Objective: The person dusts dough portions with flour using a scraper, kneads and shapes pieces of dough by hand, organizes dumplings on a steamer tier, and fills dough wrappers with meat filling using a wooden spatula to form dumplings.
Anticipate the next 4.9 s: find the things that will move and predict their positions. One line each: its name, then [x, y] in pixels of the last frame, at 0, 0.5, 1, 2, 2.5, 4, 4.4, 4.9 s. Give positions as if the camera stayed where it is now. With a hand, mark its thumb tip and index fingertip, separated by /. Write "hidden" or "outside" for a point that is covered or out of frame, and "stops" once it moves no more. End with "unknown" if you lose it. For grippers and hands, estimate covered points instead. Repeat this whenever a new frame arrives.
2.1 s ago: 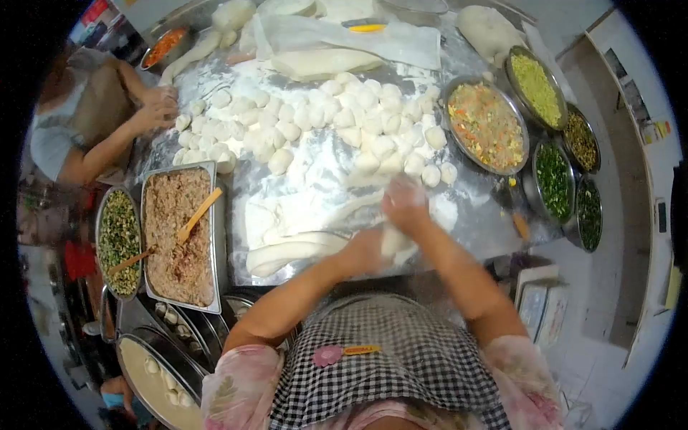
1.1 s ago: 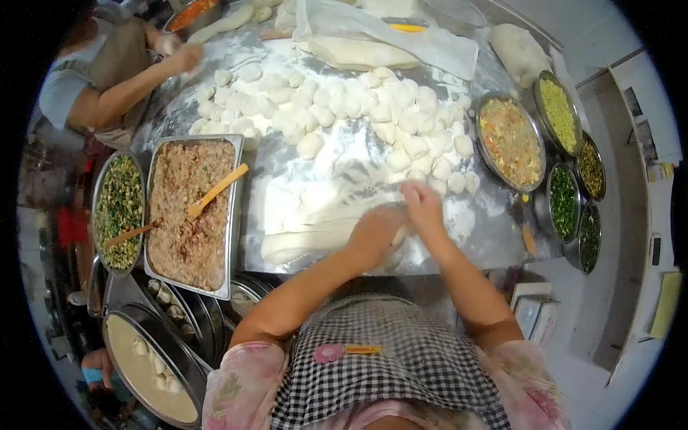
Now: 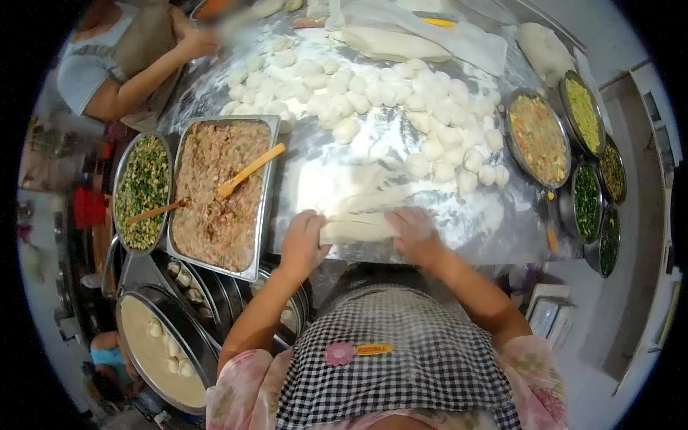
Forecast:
long dough log: [357, 228] [434, 233] [453, 227] [437, 218] [433, 220] [444, 242] [460, 226] [441, 245]
left hand: [333, 243]/[324, 215] [430, 247]/[432, 220] [444, 239]/[447, 211] [426, 224]/[429, 190] [489, 237]/[497, 210] [464, 261]/[475, 242] [462, 240]/[469, 212] [450, 257]/[466, 226]
right hand: [394, 239]/[392, 216] [440, 247]/[444, 216] [472, 226]/[478, 211] [460, 227]/[471, 195] [507, 212]/[500, 208] [470, 196]/[470, 195] [479, 208]/[472, 205] [450, 182]/[452, 181]

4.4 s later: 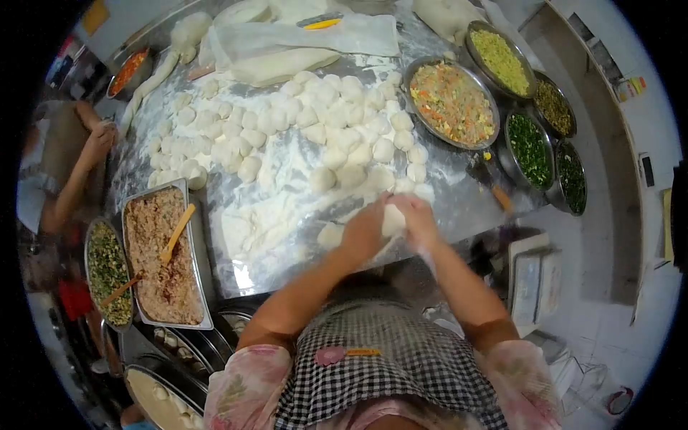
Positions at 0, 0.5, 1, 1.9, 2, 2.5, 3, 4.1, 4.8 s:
long dough log: [389, 221] [365, 250] [334, 221] [317, 236] [305, 230] [330, 278] hidden [317, 246] hidden
left hand: [390, 237]/[387, 206] [368, 263]/[376, 226] [353, 233]/[353, 205] [323, 247]/[309, 215] [320, 238]/[308, 212] [325, 289]/[329, 250] [338, 270]/[340, 253] [311, 262]/[306, 226] [222, 250]/[217, 239]
right hand: [394, 201]/[387, 199] [355, 185]/[358, 183] [331, 215]/[330, 204] [311, 218]/[306, 224] [300, 215]/[299, 215] [287, 193]/[288, 194] [312, 253]/[318, 247] [319, 220]/[300, 230] [260, 213]/[258, 199]

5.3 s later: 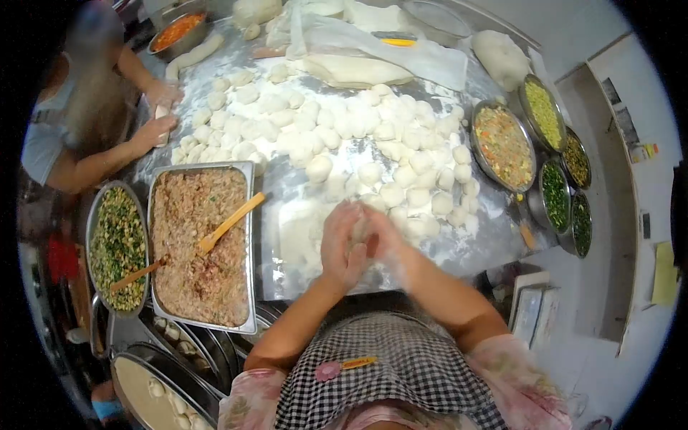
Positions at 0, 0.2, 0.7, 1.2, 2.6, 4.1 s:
white cover cloth: [378, 47] [378, 47] [378, 47] [378, 47] [370, 46] [358, 64]
left hand: [364, 241]/[357, 212] [343, 224]/[340, 202] [339, 214]/[341, 208] [291, 218]/[295, 212] [289, 255]/[272, 251] [333, 81]/[326, 75]
right hand: [362, 211]/[351, 213] [453, 196]/[462, 192] [456, 210]/[454, 209] [428, 130]/[425, 132] [388, 49]/[391, 39] [398, 80]/[396, 59]

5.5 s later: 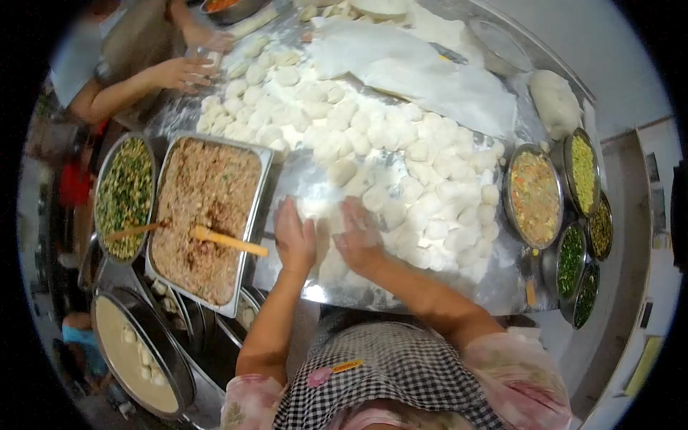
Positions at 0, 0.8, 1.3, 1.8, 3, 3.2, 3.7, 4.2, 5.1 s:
left hand: [308, 220]/[290, 199] [355, 199]/[338, 181] [352, 272]/[318, 233] [311, 246]/[290, 217] [320, 251]/[299, 219] [314, 246]/[294, 214] [366, 320]/[379, 290] [366, 244]/[374, 216] [402, 243]/[407, 194]
right hand: [338, 237]/[347, 204] [356, 192]/[340, 189] [375, 189]/[355, 190] [361, 111]/[345, 111] [283, 36]/[286, 48] [397, 121]/[398, 130] [372, 222]/[374, 204] [418, 336]/[412, 311] [466, 260]/[479, 228]

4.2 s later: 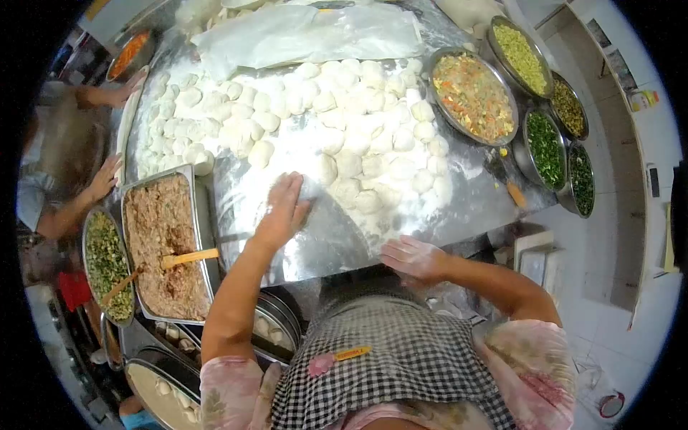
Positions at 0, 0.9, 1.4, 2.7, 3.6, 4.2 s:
left hand: [309, 209]/[304, 180] [340, 193]/[325, 145] [348, 124]/[326, 96] [350, 206]/[342, 178] [385, 206]/[388, 186] [399, 220]/[373, 186]
right hand: [404, 281]/[385, 257] [419, 184]/[418, 147] [381, 117]/[384, 102] [398, 218]/[392, 200] [438, 211]/[432, 205] [450, 201]/[440, 197]

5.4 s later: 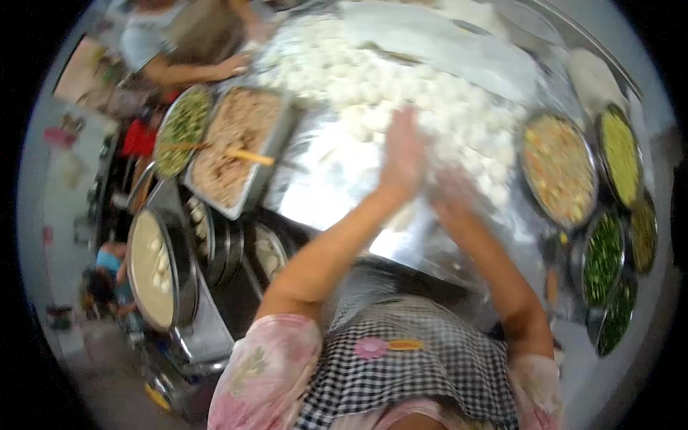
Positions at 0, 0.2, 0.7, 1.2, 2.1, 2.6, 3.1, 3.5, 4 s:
round dough wrapper: [402, 217] [401, 216] [398, 214] [339, 220] [344, 210] stops
left hand: [434, 145]/[412, 111] [436, 215]/[426, 177] [393, 217]/[382, 208] [338, 221]/[335, 203] [288, 269]/[287, 265] [228, 362]/[215, 374] [220, 355]/[215, 367] stops
right hand: [433, 199]/[436, 171] [457, 227]/[456, 206] [434, 218]/[433, 207] [323, 198]/[330, 191] [270, 207]/[261, 203] [330, 270]/[320, 265] [309, 298]/[304, 292] [312, 303]/[309, 297] [323, 294]/[320, 289]

